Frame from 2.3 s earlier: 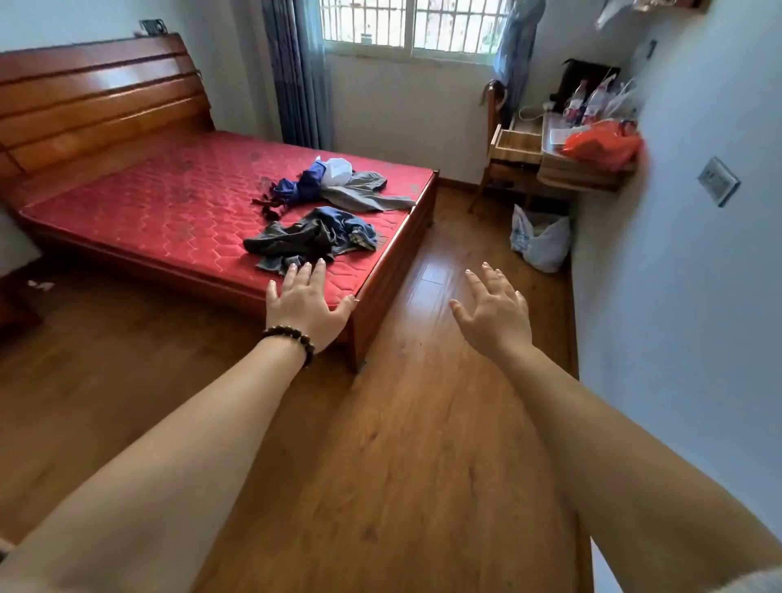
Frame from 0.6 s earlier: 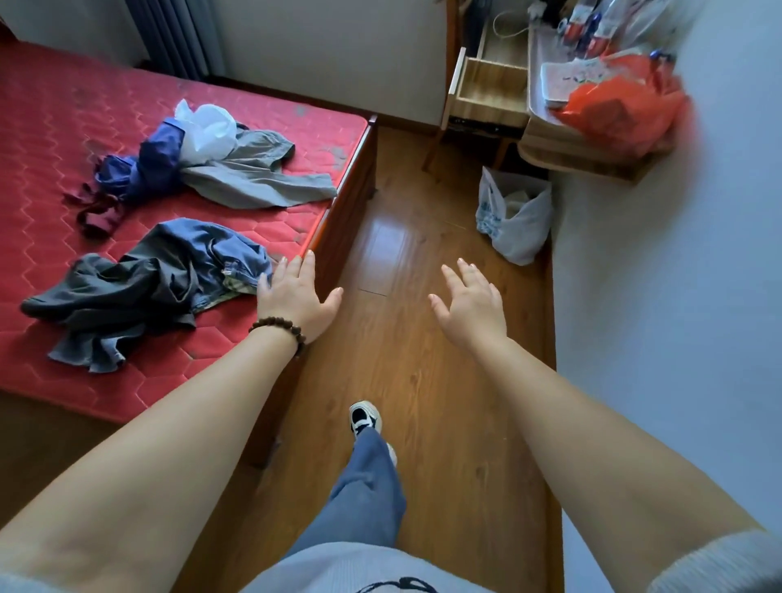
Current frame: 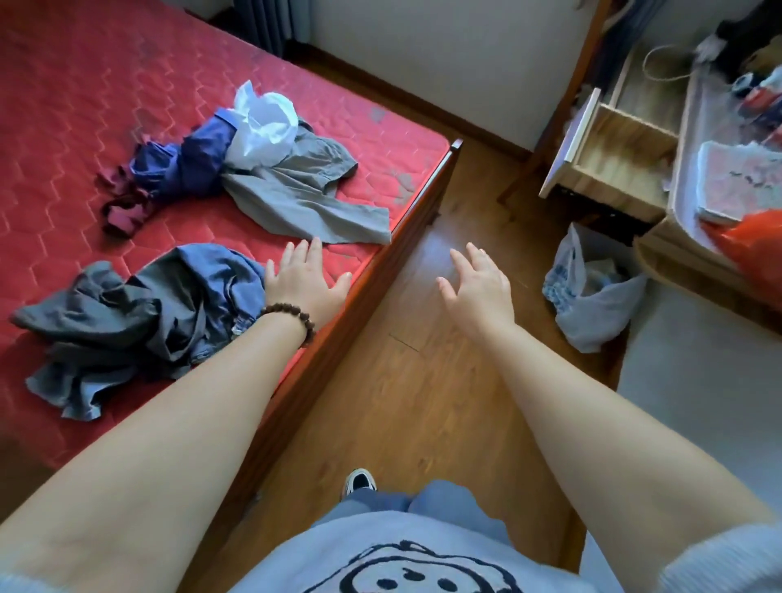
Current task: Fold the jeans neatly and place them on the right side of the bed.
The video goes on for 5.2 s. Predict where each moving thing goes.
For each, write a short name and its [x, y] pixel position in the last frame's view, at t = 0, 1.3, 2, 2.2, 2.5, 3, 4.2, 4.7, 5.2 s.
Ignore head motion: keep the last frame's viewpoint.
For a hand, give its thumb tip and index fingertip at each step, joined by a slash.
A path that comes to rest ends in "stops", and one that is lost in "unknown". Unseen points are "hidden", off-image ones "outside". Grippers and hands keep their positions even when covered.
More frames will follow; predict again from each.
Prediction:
blue denim jeans: [222, 289] [222, 289] [222, 289] [222, 289] [233, 291] [186, 255] [109, 65] outside outside
left hand: [345, 270]/[312, 233] [206, 169]/[157, 168] [227, 258]/[184, 266] [262, 295]/[214, 309] [262, 317]/[245, 321] [152, 220]/[132, 226] outside outside outside
right hand: [440, 274]/[455, 247] [262, 118]/[250, 103] [250, 226]/[227, 215] [256, 284]/[219, 274] [257, 302]/[239, 305] [160, 211]/[153, 214] outside outside outside

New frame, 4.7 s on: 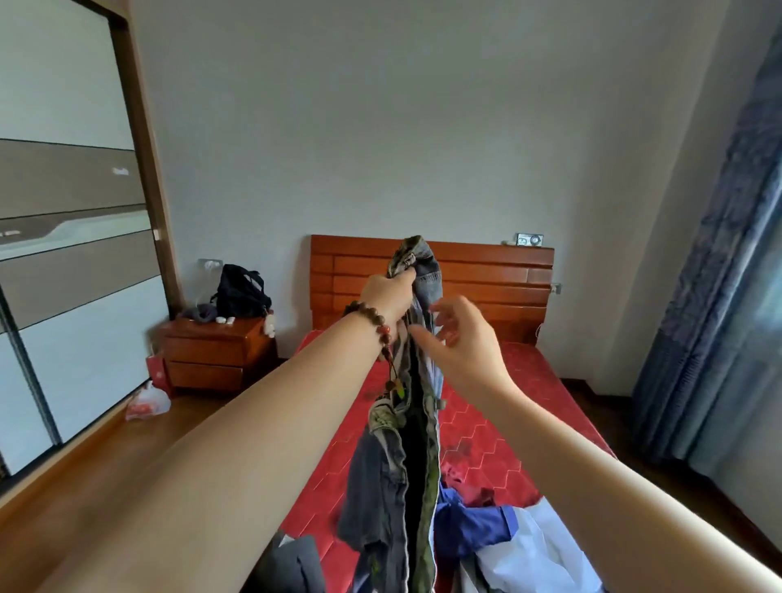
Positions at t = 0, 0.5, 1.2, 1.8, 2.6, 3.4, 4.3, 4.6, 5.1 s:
blue denim jeans: [397, 446] [473, 442] [453, 413] [441, 392] [460, 399] [454, 394] [477, 379] [520, 416] outside
left hand: [412, 268]/[411, 291] [457, 270]/[433, 231] [488, 246]/[476, 231] [371, 235]/[358, 220] [448, 276]/[449, 284] [423, 248]/[429, 245] [435, 142]/[429, 138] [459, 161]/[453, 151] outside/[707, 309]
right hand: [411, 325]/[430, 308] [457, 320]/[450, 320] [525, 399]/[521, 355] [570, 327]/[583, 316] [508, 271]/[508, 288] [507, 282]/[505, 275] [561, 390]/[567, 373] [628, 422]/[618, 403] outside

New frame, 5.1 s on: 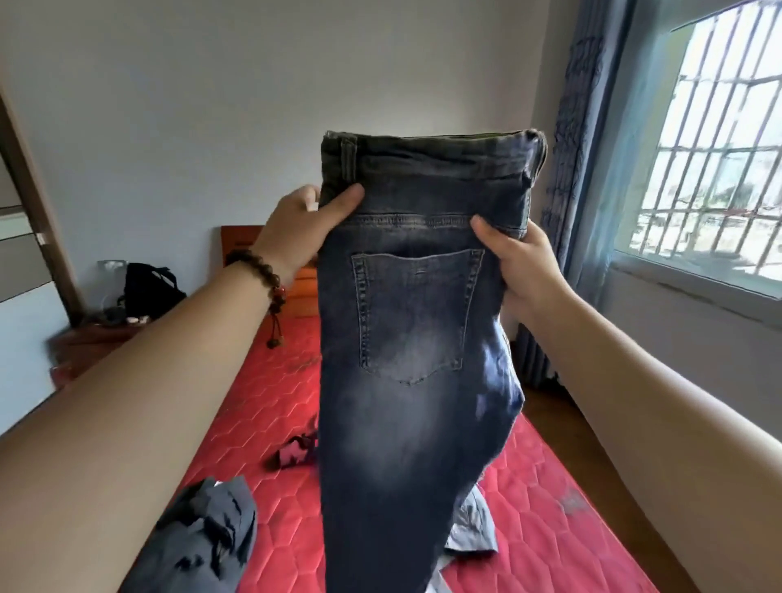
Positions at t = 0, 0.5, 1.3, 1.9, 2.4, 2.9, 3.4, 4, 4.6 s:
blue denim jeans: [413, 385] [411, 479] [292, 470] [307, 479] [315, 492] [319, 488] [312, 489] [308, 477] [306, 481]
left hand: [365, 189]/[349, 215] [315, 272]/[311, 306] [259, 398]/[250, 411] [277, 437]/[261, 433] [309, 479]/[304, 464] [309, 479]/[304, 464] [278, 476]/[267, 470] [281, 481]/[259, 479] [283, 481]/[259, 479]
right hand: [468, 226]/[470, 218] [440, 280]/[446, 272] [319, 397]/[324, 386] [320, 425]/[334, 409] [314, 464]/[315, 458] [313, 434]/[316, 423] [288, 447]/[288, 438] [280, 447]/[279, 447] [274, 433]/[276, 417]

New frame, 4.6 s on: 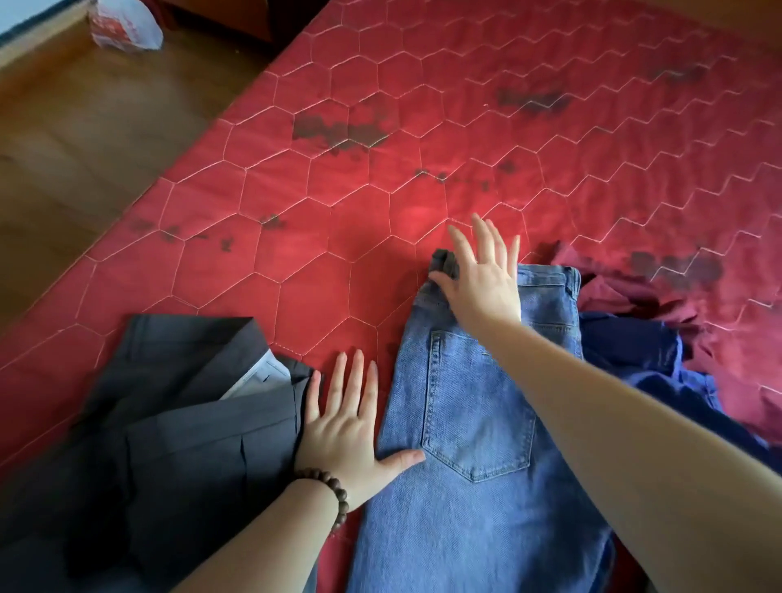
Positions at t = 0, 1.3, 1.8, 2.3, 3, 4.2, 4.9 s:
blue denim jeans: [477, 459] outside outside outside outside outside outside
left hand: [424, 446]/[367, 371] outside outside outside outside outside outside
right hand: [434, 272]/[451, 231] outside outside outside outside outside outside

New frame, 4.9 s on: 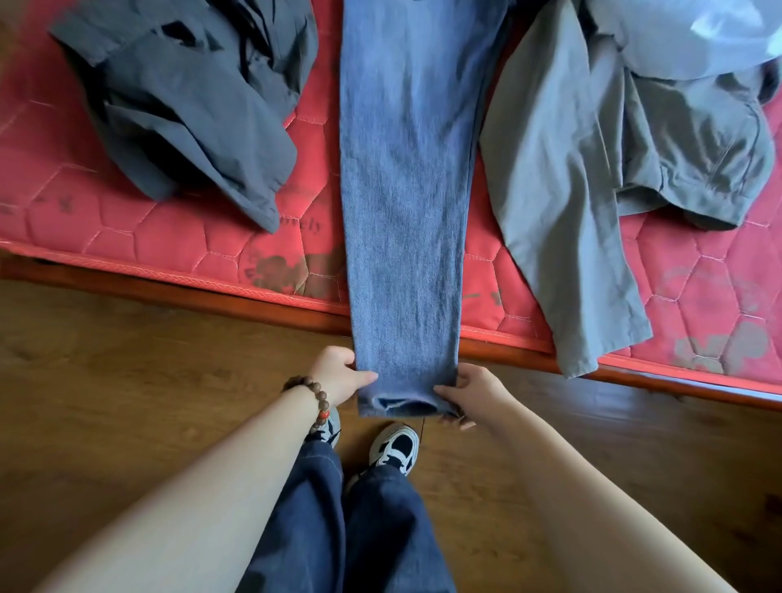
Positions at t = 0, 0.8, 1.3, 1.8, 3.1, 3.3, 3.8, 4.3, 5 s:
blue denim jeans: [407, 141] [414, 80] [416, 66] [414, 50] [411, 112] [412, 114] [413, 78] [408, 103] [405, 144]
left hand: [376, 376]/[370, 377] [367, 153]/[364, 160] [364, 115]/[358, 136] [384, 123]/[378, 89] [331, 279]/[382, 253] [344, 285]/[395, 254] [357, 160]/[371, 183] [357, 236]/[346, 259] [365, 155]/[369, 151]
right hand: [434, 392]/[437, 386] [464, 136]/[472, 141] [480, 98]/[482, 108] [415, 105]/[425, 74] [480, 295]/[448, 258] [461, 310]/[424, 276] [444, 162]/[436, 180] [444, 239]/[460, 247] [428, 160]/[436, 144]

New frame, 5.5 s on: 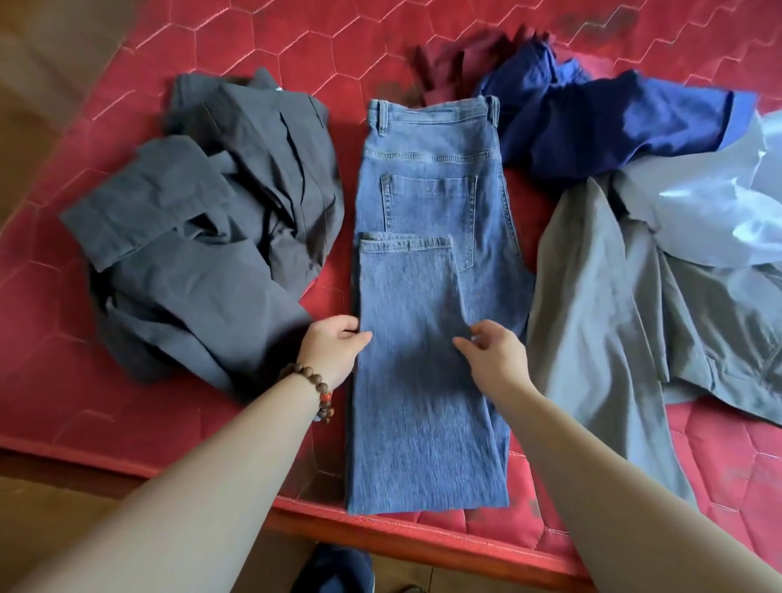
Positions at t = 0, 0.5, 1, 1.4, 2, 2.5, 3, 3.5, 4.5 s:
blue denim jeans: [430, 306] [430, 305] [433, 322] [434, 318] [431, 310] [432, 311] [435, 311] [433, 236] [430, 270]
left hand: [366, 332]/[367, 331] [375, 412]/[370, 418] [360, 458]/[352, 474] [409, 479]/[397, 423] [401, 323]/[398, 275] [384, 316]/[397, 280] [348, 356]/[402, 342] [383, 251]/[384, 258] [384, 223]/[366, 214]
right hand: [456, 336]/[466, 334] [459, 411]/[490, 432] [481, 463]/[498, 458] [434, 471]/[442, 416] [411, 319]/[414, 280] [495, 335]/[493, 297] [521, 373]/[466, 342] [465, 255]/[471, 277] [470, 234]/[470, 221]

